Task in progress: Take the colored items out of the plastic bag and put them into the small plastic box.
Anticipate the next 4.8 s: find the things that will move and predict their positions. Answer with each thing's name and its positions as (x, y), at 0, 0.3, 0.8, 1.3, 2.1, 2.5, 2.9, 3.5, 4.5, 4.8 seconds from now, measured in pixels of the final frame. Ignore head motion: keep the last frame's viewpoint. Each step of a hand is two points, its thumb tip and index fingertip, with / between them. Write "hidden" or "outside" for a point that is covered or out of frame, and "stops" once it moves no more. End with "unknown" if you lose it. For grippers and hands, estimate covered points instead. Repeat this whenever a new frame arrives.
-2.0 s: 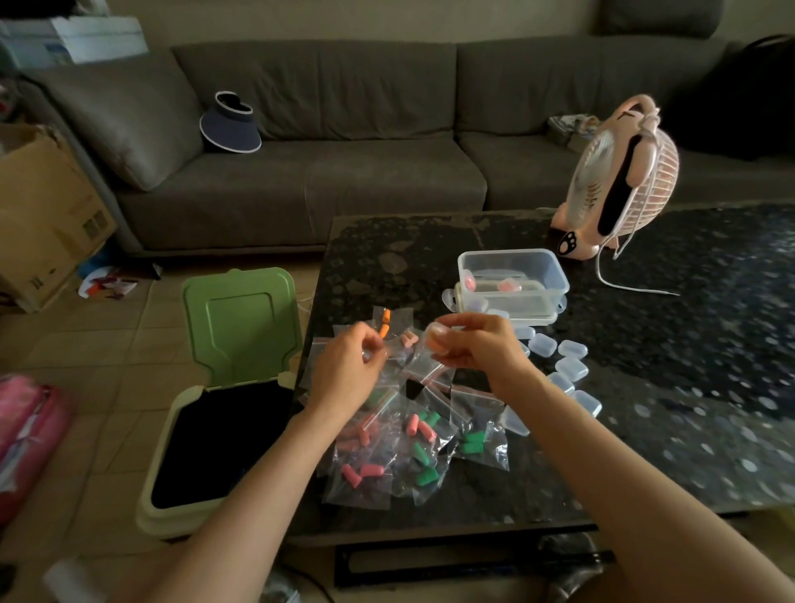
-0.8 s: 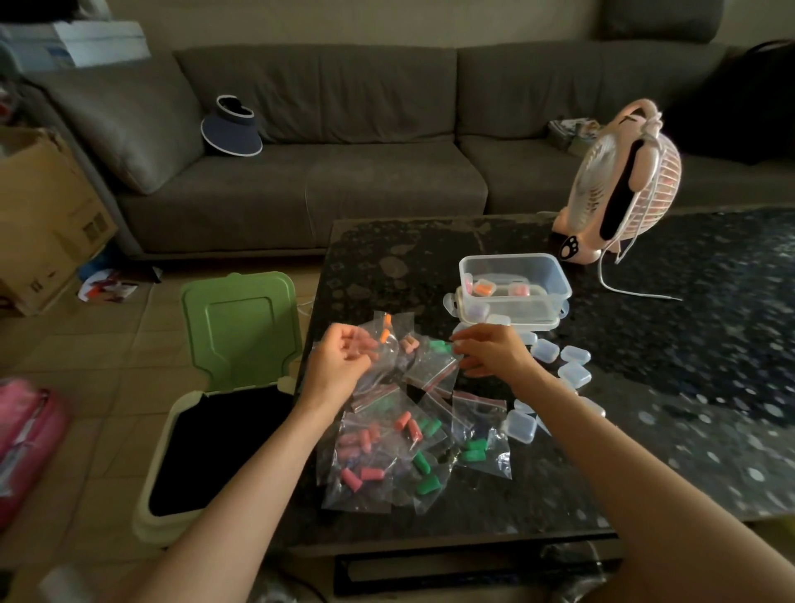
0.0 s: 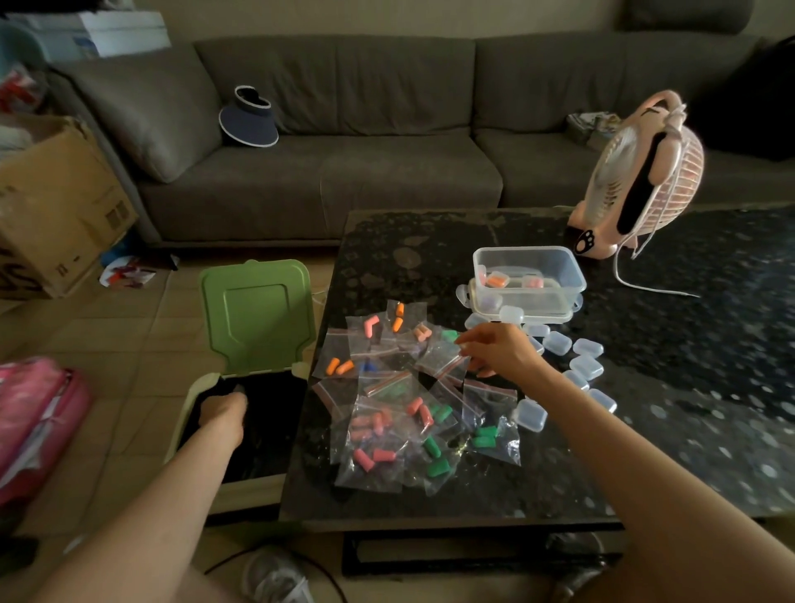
empty clear zip bag: (240, 404) (245, 419) (257, 455) stops
clear zip bag for peach earplugs: (420, 339) (420, 339) (420, 339) (420, 339) (434, 353) (438, 345) (439, 356) (435, 364) (448, 362) (440, 361)
peach earplug: (426, 331) (426, 331) (426, 331) (426, 331) (432, 332) (445, 353) (451, 376) (439, 379) (466, 385) (461, 368)
peach earplug: (420, 336) (420, 336) (420, 336) (420, 336) (425, 337) (436, 359) (439, 378) (429, 381) (459, 388) (454, 371)
left hand: (244, 398)/(242, 405) (280, 369)/(276, 375) (418, 332)/(421, 331) (407, 350)/(404, 347) (431, 379)/(431, 349) (437, 323)/(437, 321) (436, 329)/(425, 335) (435, 336)/(423, 341) (434, 329)/(434, 335) (410, 345)/(411, 354)
right hand: (465, 346)/(460, 343) (477, 340)/(473, 338) (517, 355)/(518, 337) (499, 358)/(496, 340) (463, 351)/(442, 345) (444, 316)/(445, 321) (443, 337)/(435, 322) (445, 342)/(446, 335) (443, 327)/(445, 336) (470, 362)/(465, 351)

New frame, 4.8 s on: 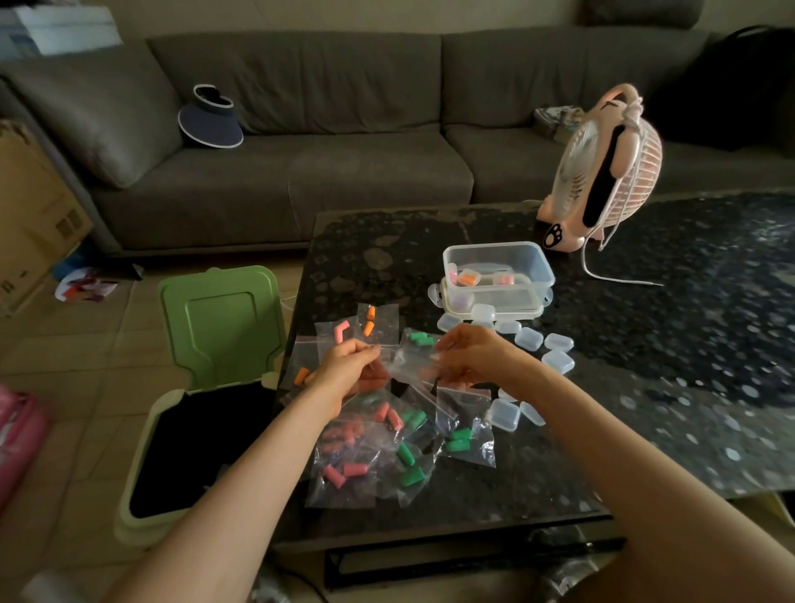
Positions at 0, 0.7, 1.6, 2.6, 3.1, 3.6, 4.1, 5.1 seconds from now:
clear zip bag for peach earplugs: (411, 366) (417, 353) (352, 353) (368, 354) stops
peach earplug: (432, 372) (405, 377) (405, 381) (405, 381) (405, 381) (401, 374) (385, 356) (381, 369)
peach earplug: (426, 374) hidden (395, 388) (395, 388) (395, 388) (395, 388) (395, 388) (387, 346)
small clear box for peach earplugs: hidden (477, 360) (472, 360) (403, 350) (395, 345) (359, 350) (377, 354) (380, 363)
left hand: (381, 349)/(381, 359) (391, 358)/(397, 369) (330, 342)/(311, 344) (420, 367)/(404, 335) (414, 365)/(385, 331) (365, 369)/(345, 336) (395, 375)/(367, 338) (393, 377)/(367, 341)
right hand: (441, 365)/(436, 353) (441, 332)/(439, 321) (469, 361)/(460, 344) (401, 343)/(393, 333) (407, 338)/(397, 332) (406, 370)/(397, 366) (379, 362)/(377, 342) (394, 342)/(391, 335)

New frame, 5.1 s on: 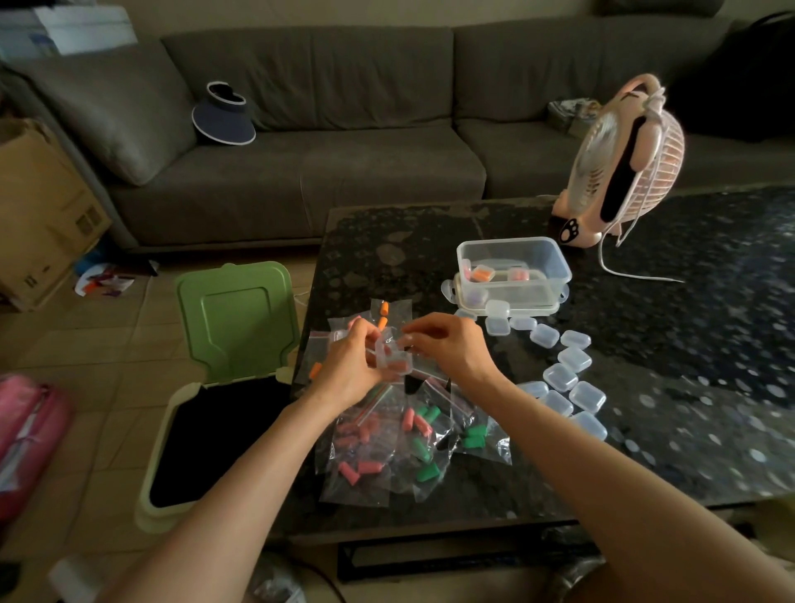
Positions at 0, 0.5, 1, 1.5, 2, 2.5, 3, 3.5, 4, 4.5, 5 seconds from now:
clear zip bag for peach earplugs: (383, 350) (383, 350) (383, 350) (383, 350) (386, 350) (345, 310) (231, 387) (240, 469) stops
peach earplug: (396, 364) (402, 353) (428, 329) (464, 336) hidden hidden hidden hidden hidden hidden hidden
peach earplug: (402, 342) (401, 347) (428, 323) (464, 331) hidden hidden hidden hidden hidden hidden hidden
small clear box for peach earplugs: (395, 358) (397, 347) (428, 325) (464, 334) (483, 312) (502, 290) stops
green earplug: (431, 332) (431, 332) (431, 332) (431, 332) (431, 332) (431, 332) (431, 332) (431, 332) (431, 332) (431, 332) (442, 364)
green earplug: (438, 336) (438, 336) (438, 336) (438, 336) (438, 336) (438, 336) (438, 336) (438, 336) (438, 336) (438, 336) (432, 371)
left hand: (408, 373)/(382, 337) (404, 360)/(386, 328) (378, 326)/(364, 313) (373, 356)/(369, 339) (371, 337)/(373, 334) (331, 306)/(313, 287) (207, 370)/(213, 365) (260, 362)/(264, 364) (407, 338)/(408, 332) (417, 358)/(420, 353) (429, 320)/(431, 324)
right hand: (409, 337)/(406, 330) (411, 321)/(406, 333) (425, 325)/(426, 319) (459, 327)/(461, 324) (478, 286)/(475, 276) (442, 326)/(436, 324) (436, 335)/(431, 332) (464, 328)/(455, 325) (484, 336)/(472, 327) (463, 350)/(452, 339) (441, 322)/(444, 321)

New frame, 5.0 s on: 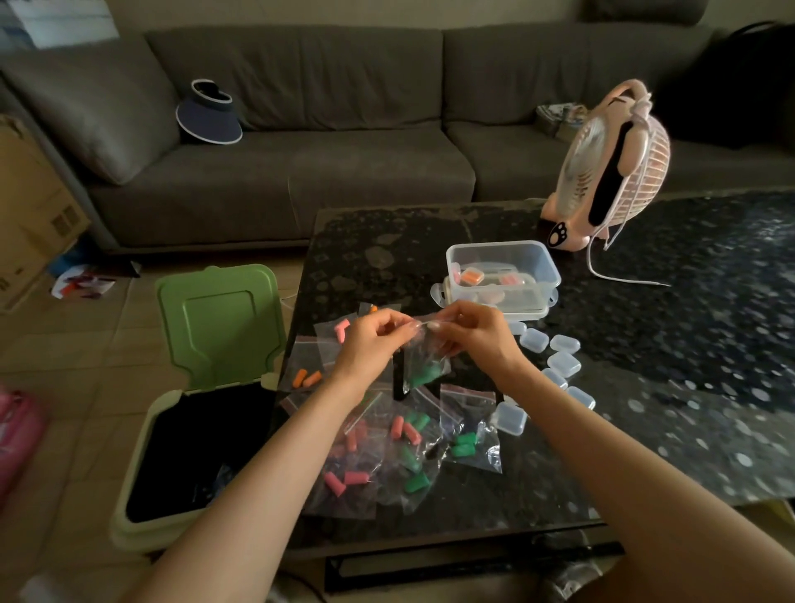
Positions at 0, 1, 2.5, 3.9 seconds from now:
clear zip bag for green earplugs: (425, 357) (408, 382) (418, 381) (410, 355)
green earplug: (431, 370) (407, 396) (417, 402) (402, 382)
green earplug: (421, 378) (400, 406) (412, 412) (398, 390)
left hand: (418, 326)/(420, 329) (408, 350)/(408, 347) (413, 348)/(412, 349) (380, 358)/(386, 370)
right hand: (430, 328)/(433, 326) (421, 355)/(421, 338) (420, 351)/(420, 349) (434, 328)/(436, 330)

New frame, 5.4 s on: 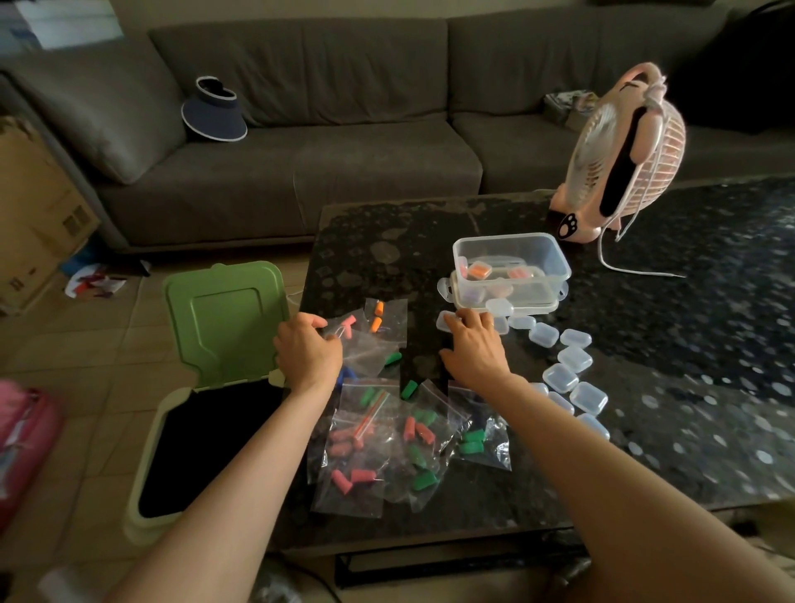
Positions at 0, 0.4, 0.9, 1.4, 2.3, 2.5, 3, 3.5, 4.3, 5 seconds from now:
green earplug: (393, 358) (393, 358) hidden hidden hidden hidden hidden hidden (406, 347) (410, 348)
green earplug: (409, 389) (409, 389) (409, 389) (409, 389) (409, 389) (409, 389) (409, 387) (413, 359) stops
small clear box for green earplugs: (446, 321) (433, 346) (422, 366) (409, 338) (376, 337) (379, 337) (396, 340) (383, 342) (400, 350) (396, 347)
left hand: (333, 334)/(320, 323) (374, 331)/(376, 327) (400, 370)/(403, 347) (421, 346)/(406, 318) (398, 350)/(373, 327) (399, 351)/(374, 328) (398, 340)/(370, 325) (390, 345)/(362, 324) (413, 362)/(393, 330) (409, 354)/(403, 326)
right hand: (445, 348)/(446, 311) (430, 348)/(430, 335) (414, 361)/(408, 349) (411, 325)/(402, 334) (397, 364)/(402, 357) (406, 364)/(409, 354) (417, 385)/(409, 372) (416, 365)/(416, 351) (404, 349)/(403, 336) (391, 345)/(397, 332)

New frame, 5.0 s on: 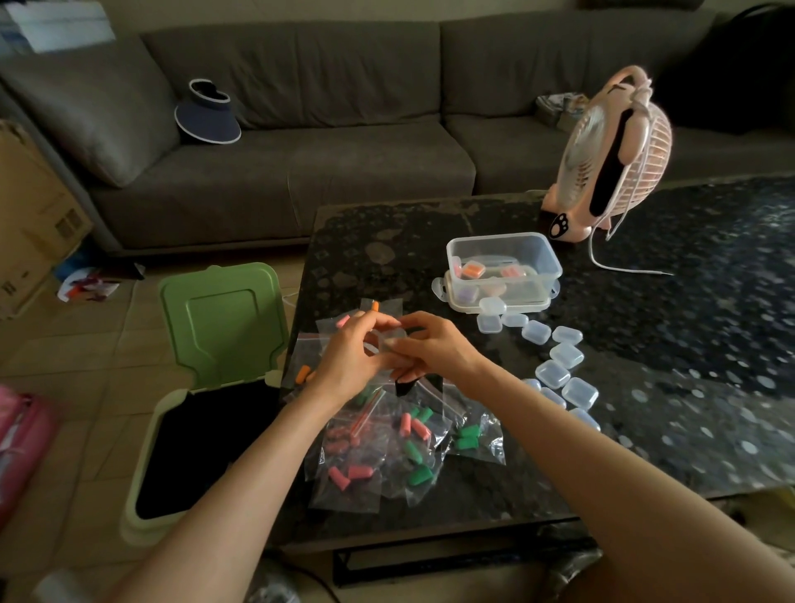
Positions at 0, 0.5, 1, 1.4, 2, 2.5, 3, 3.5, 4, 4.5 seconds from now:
clear zip bag for green earplugs: (334, 337) (334, 337) (345, 332) (370, 332) (222, 393) (221, 482) stops
green earplug: (405, 346) (408, 347) (477, 244) (511, 266) stops
green earplug: (407, 351) (409, 354) (479, 248) (512, 271) stops
small clear box for green earplugs: (391, 346) (408, 349) (478, 246) (511, 268) stops
small empty clear box: (489, 323) (489, 323) (489, 323) hidden hidden hidden (484, 322) (453, 334) (440, 341) (440, 341)
clear zip bag with green earplugs: (475, 425) (475, 425) (475, 425) (475, 425) (475, 425) (475, 425) (475, 425) (475, 425) (471, 423) (443, 406)
clear zip bag with pink earplugs: (414, 426) (414, 426) (414, 426) (414, 426) (414, 426) (414, 426) (414, 426) (414, 426) (406, 412) (381, 418)
left hand: (404, 352)/(398, 325) (397, 382)/(384, 345) (369, 347)/(379, 335) (373, 332)/(370, 331) (206, 387)/(202, 379) (279, 362)/(277, 357) (387, 356)/(383, 345) (424, 399)/(413, 372) (419, 392)/(409, 383) (435, 387)/(428, 368)
right hand: (386, 343)/(392, 330) (405, 338)/(405, 335) (474, 268)/(481, 256) (434, 312)/(427, 308) (419, 331)/(414, 326) (448, 319)/(440, 315) (482, 332)/(479, 303) (460, 344)/(441, 342) (440, 382)/(431, 368) (434, 368)/(423, 350)

